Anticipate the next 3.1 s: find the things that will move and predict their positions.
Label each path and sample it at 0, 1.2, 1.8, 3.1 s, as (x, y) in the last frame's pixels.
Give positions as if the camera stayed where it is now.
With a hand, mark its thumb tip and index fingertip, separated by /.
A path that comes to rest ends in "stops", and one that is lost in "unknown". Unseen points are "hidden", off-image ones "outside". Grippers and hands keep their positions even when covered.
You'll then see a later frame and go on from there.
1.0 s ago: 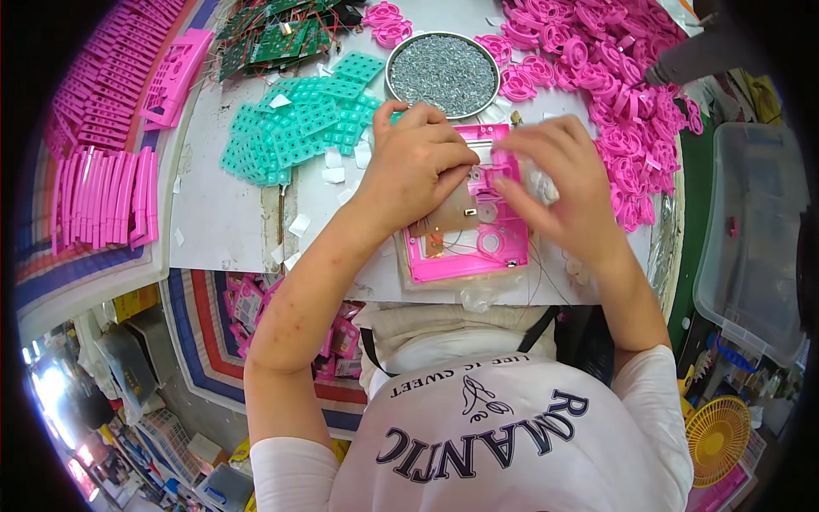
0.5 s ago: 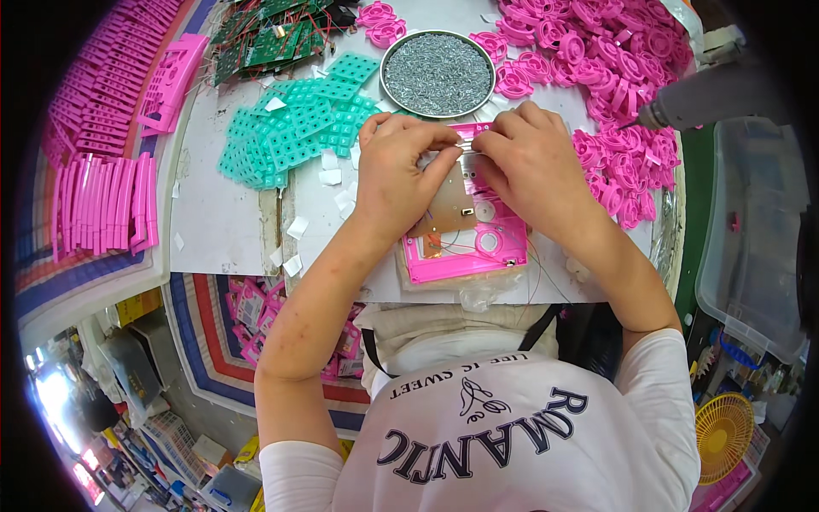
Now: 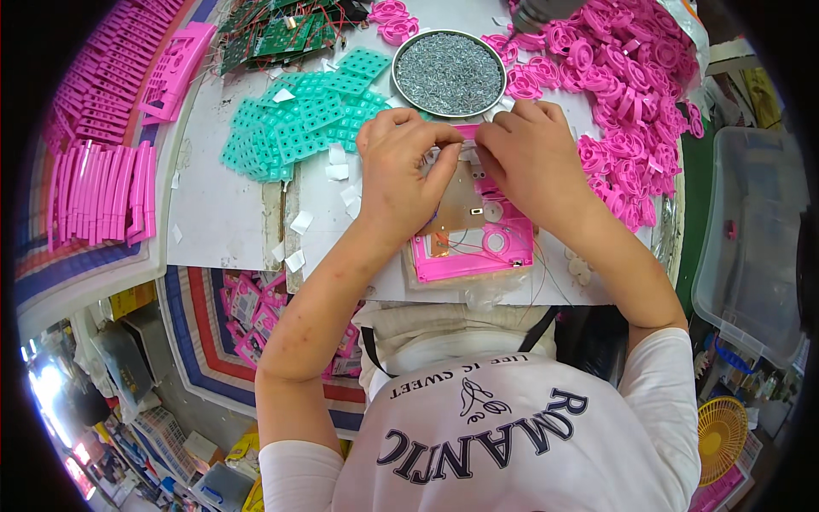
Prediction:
left hand: (454, 151)/(455, 138) (465, 159)/(458, 149) (464, 156)/(456, 150) (432, 145)/(425, 131)
right hand: (486, 156)/(484, 146) (497, 183)/(500, 178) (495, 194)/(487, 173) (498, 200)/(486, 176)

